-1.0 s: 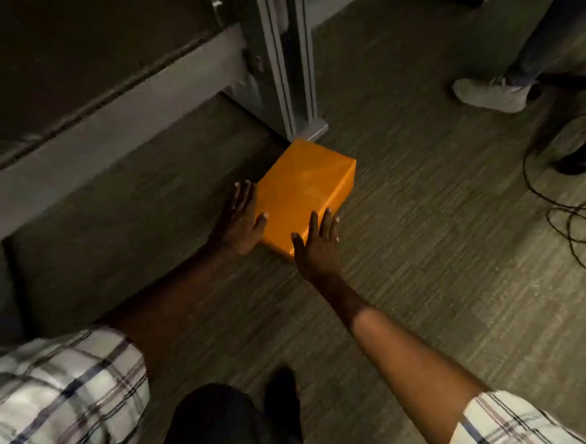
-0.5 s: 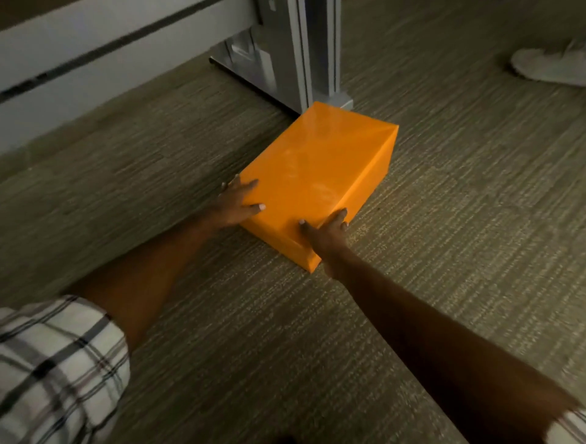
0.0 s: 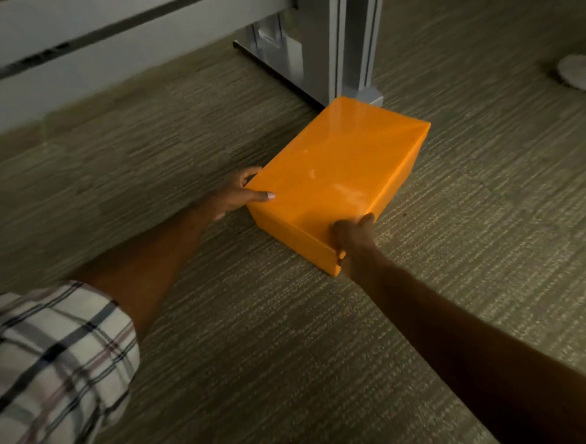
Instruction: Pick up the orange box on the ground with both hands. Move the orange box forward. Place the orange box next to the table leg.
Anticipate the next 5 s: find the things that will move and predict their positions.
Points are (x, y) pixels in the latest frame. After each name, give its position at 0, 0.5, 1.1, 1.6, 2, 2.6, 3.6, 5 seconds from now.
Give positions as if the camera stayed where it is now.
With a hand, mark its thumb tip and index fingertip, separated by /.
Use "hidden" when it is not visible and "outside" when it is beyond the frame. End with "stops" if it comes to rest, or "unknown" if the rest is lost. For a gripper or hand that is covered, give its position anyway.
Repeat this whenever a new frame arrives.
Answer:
orange box: (338, 179) (271, 180) (185, 239) (184, 237) (182, 241) (181, 242) outside outside
left hand: (273, 194)/(261, 168) (222, 225)/(203, 200) (149, 303)/(134, 283) (156, 306)/(147, 278) (155, 303)/(148, 278) (150, 302)/(153, 281) outside outside
right hand: (333, 222)/(365, 212) (302, 218)/(317, 191) (243, 255)/(251, 221) (245, 254)/(256, 224) (245, 253)/(256, 226) (224, 278)/(245, 225) outside outside

